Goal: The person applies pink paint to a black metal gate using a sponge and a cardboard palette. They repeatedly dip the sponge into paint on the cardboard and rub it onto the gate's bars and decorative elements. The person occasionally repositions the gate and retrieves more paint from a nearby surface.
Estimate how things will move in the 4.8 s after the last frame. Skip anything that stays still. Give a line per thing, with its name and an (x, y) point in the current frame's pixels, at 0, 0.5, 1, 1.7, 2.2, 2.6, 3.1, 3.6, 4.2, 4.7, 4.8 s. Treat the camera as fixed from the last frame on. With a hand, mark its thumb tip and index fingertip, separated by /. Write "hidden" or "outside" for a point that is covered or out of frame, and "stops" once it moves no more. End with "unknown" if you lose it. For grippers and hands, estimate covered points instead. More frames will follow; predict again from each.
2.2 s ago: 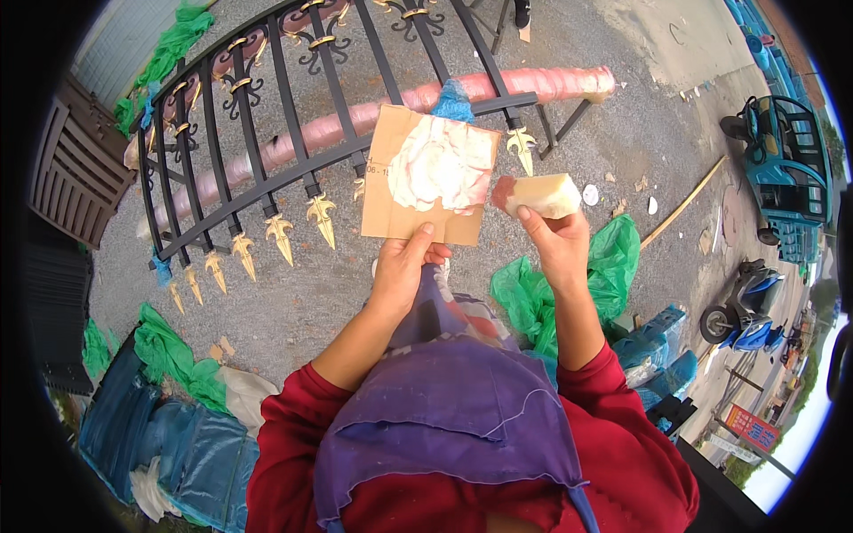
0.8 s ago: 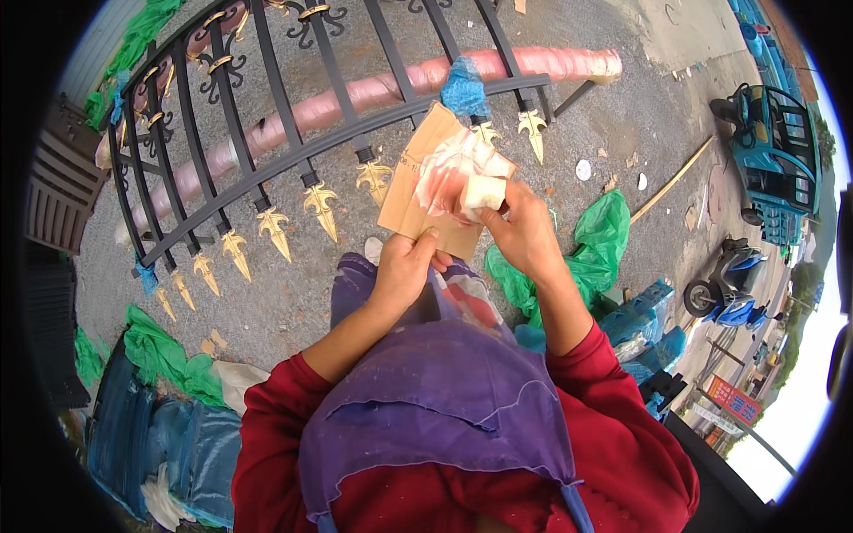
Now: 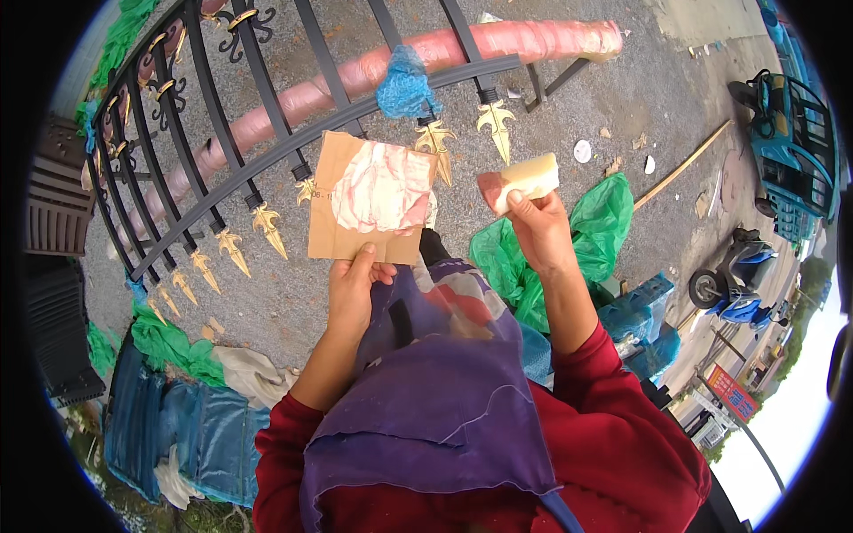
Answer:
cardboard palette with pink paint: (372, 200) (413, 187) (416, 186) (414, 180) (386, 203) (377, 204) (366, 201) (366, 202) (362, 206) stops
yellow sponge: (520, 183) (501, 207) (491, 232) (457, 204) (509, 118) (507, 127) (519, 169) (510, 118) (505, 108) (488, 115) (479, 136)
left hand: (369, 245)/(385, 253) (408, 239)/(421, 246) (409, 239)/(423, 246) (408, 231)/(422, 236) (382, 243)/(393, 247) (374, 243)/(385, 246) (367, 241)/(379, 243) (368, 242)/(377, 244) (363, 246)/(373, 248) stops
right hand: (506, 200)/(497, 184) (491, 215)/(503, 196) (489, 229)/(491, 225) (458, 214)/(459, 189) (508, 135)/(515, 129) (512, 146)/(519, 142) (517, 171)/(525, 167) (517, 122)/(516, 112) (515, 113)/(516, 102) (492, 126)/(500, 122) (484, 141)/(492, 134)

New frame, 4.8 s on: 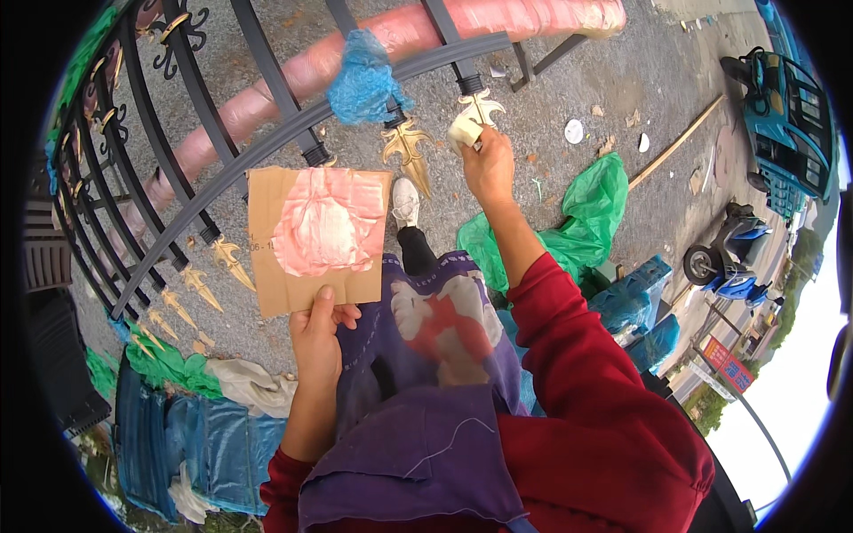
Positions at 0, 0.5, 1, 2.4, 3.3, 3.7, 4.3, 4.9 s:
cardboard palette with pink paint: (319, 239) (318, 241) (325, 240) (333, 236) (344, 228) (311, 203) (293, 201) (313, 200)
yellow sponge: (465, 131) (514, 97) (519, 97) (526, 188) (465, 115) (462, 117) (493, 121) (509, 101)
left hand: (323, 288)/(338, 288) (325, 293)/(336, 292) (332, 291)/(347, 291) (336, 284)/(350, 287) (348, 278)/(360, 277) (308, 257)/(322, 259) (290, 252)/(304, 253) (309, 253)/(321, 252)
right hand: (471, 137)/(480, 128) (499, 115)/(509, 109) (512, 112)/(523, 109) (515, 187)/(527, 180) (474, 121)/(473, 106) (482, 118)/(472, 103) (497, 128)/(498, 112) (514, 107)/(505, 96)

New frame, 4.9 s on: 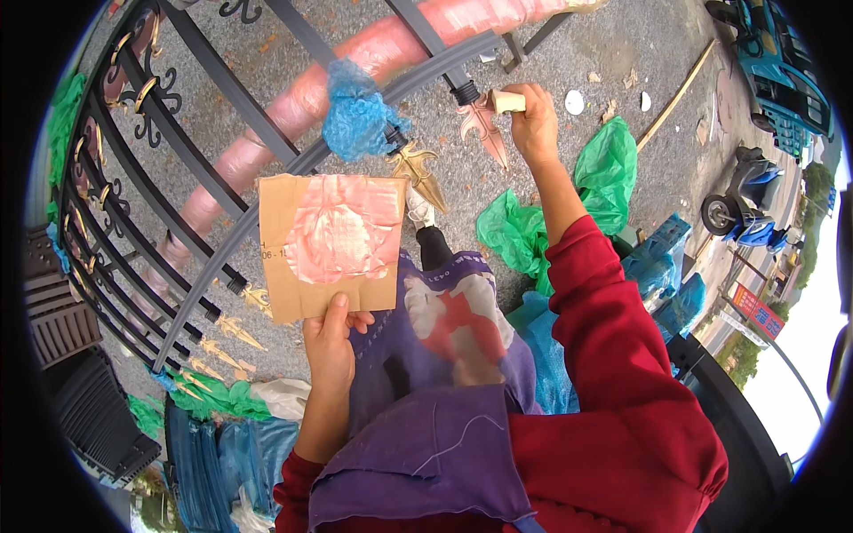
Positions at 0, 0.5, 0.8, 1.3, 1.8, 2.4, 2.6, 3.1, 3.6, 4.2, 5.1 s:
cardboard palette with pink paint: (332, 245) (338, 248) (338, 247) (328, 252) (333, 251) (340, 251) (345, 252) (351, 246) (344, 253) (351, 246) (355, 244)
yellow sponge: (505, 101) (499, 101) (496, 111) (488, 112) (475, 94) (496, 100) (485, 91) (485, 132) (501, 133) (491, 125) (508, 122)
left hand: (340, 297)/(351, 293) (345, 299)/(359, 296) (344, 298)/(357, 295) (336, 301)/(348, 299) (340, 301)/(351, 298) (349, 302)/(361, 301) (351, 302)/(365, 301) (355, 298)/(369, 295) (352, 299)/(363, 296) (356, 294)/(369, 294) (362, 293)/(373, 292)
right hand: (512, 106)/(501, 97) (509, 104)/(503, 94) (492, 121)/(500, 110) (488, 118)/(500, 115) (484, 113)/(493, 104) (516, 98)/(512, 92) (514, 91)/(510, 86) (499, 139)/(500, 125) (503, 137)/(508, 130) (498, 137)/(510, 133) (507, 130)/(518, 131)

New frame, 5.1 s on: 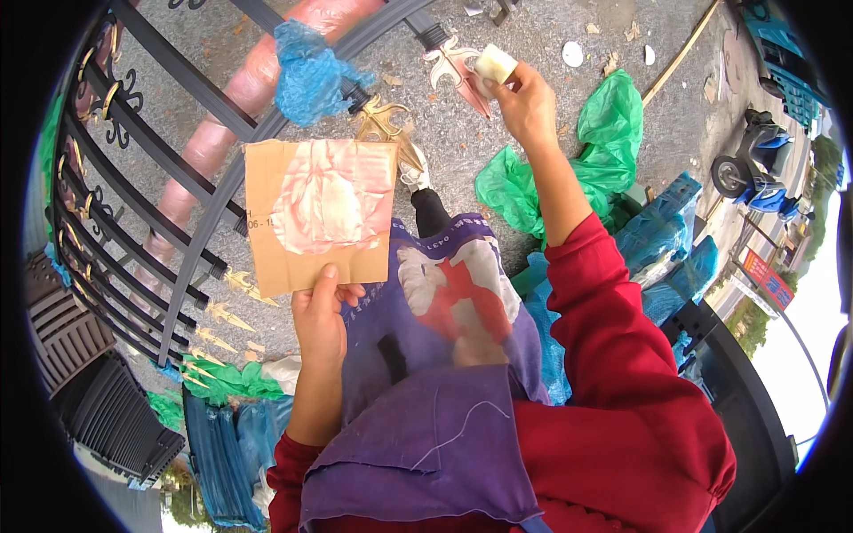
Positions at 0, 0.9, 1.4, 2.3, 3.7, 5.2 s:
cardboard palette with pink paint: (320, 215) (318, 214) (304, 220) (251, 247) (327, 233) (326, 230)
yellow sponge: (492, 67) (500, 64) (450, 80) (533, 45) (430, 232) (342, 242)
left hand: (330, 267)/(343, 265) (324, 267)/(340, 265) (314, 273)/(329, 271) (263, 293)/(275, 293) (332, 280)/(348, 284) (323, 275)/(334, 276)
right hand: (491, 76)/(504, 77) (488, 78)/(498, 69) (460, 90)/(464, 78) (511, 53)/(526, 45) (418, 241)/(419, 223) (354, 242)/(332, 231)

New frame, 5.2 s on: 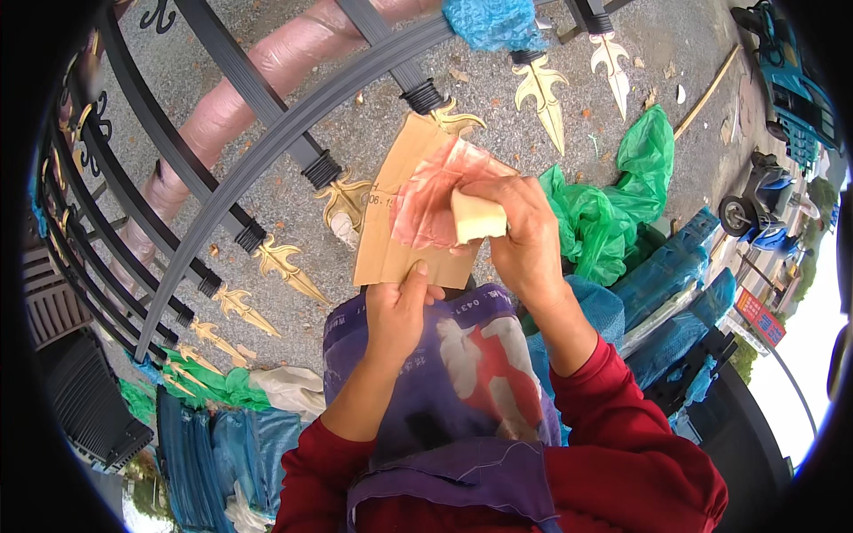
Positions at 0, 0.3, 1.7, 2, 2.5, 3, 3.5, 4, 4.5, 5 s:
cardboard palette with pink paint: (426, 207) (414, 226) (426, 254) (428, 255) (422, 252) (425, 251) (417, 251) (436, 231) (468, 171) (454, 172)
yellow sponge: (477, 217) (555, 170) (567, 80) (556, 79) (561, 93) (552, 122) (577, 106) (564, 145) (565, 195) (526, 179)
left hand: (417, 265)/(425, 270) (408, 279)/(420, 284) (419, 303)/(431, 307) (418, 304)/(430, 307) (414, 299)/(428, 302) (417, 298)/(429, 303) (413, 299)/(423, 302) (430, 284)/(440, 287) (469, 230)/(480, 236) (449, 229)/(458, 233)
right hand: (488, 221)/(471, 199) (549, 183)/(546, 162) (571, 93)/(576, 81) (555, 96)/(565, 84) (560, 108)/(570, 103) (555, 135)/(564, 125) (572, 124)/(581, 119) (566, 158)/(572, 148) (565, 200)/(562, 167) (528, 187)/(523, 154)

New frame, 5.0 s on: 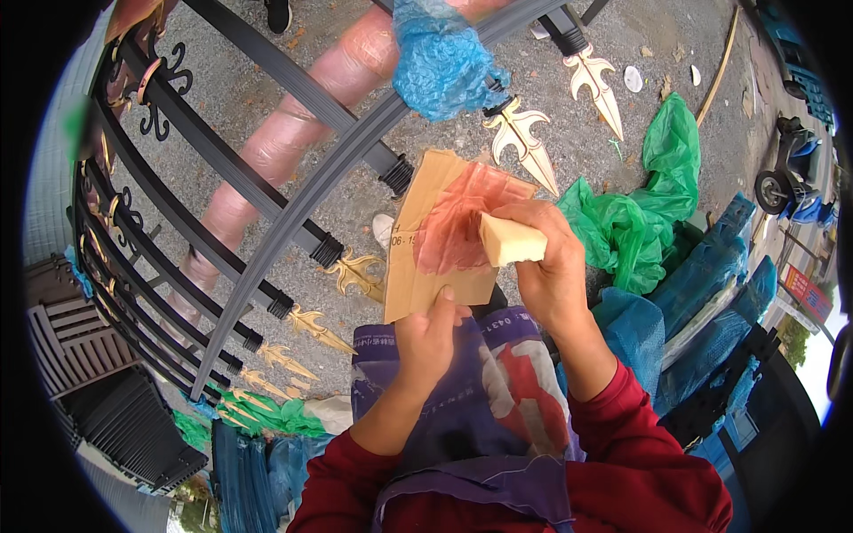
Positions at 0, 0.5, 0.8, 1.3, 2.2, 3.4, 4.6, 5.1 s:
cardboard palette with pink paint: (448, 233) (388, 251) (384, 253) (387, 260) (392, 262) (393, 266) (396, 276) (397, 279)
yellow sponge: (509, 240) (551, 166) (527, 126) (526, 131) (554, 108) (586, 97) (525, 124) (578, 155)
left hand: (448, 290)/(459, 290) (391, 302)/(406, 303) (387, 305)/(401, 306) (389, 311)/(403, 313) (393, 311)/(407, 314) (397, 317)/(410, 317) (400, 327)/(413, 329) (402, 327)/(414, 328)
right hand: (515, 245)/(500, 218) (548, 172)/(548, 157) (530, 143)/(533, 130) (514, 146)/(532, 142) (536, 122)/(550, 117) (572, 117)/(585, 118) (537, 142)/(550, 134) (565, 166)/(581, 167)

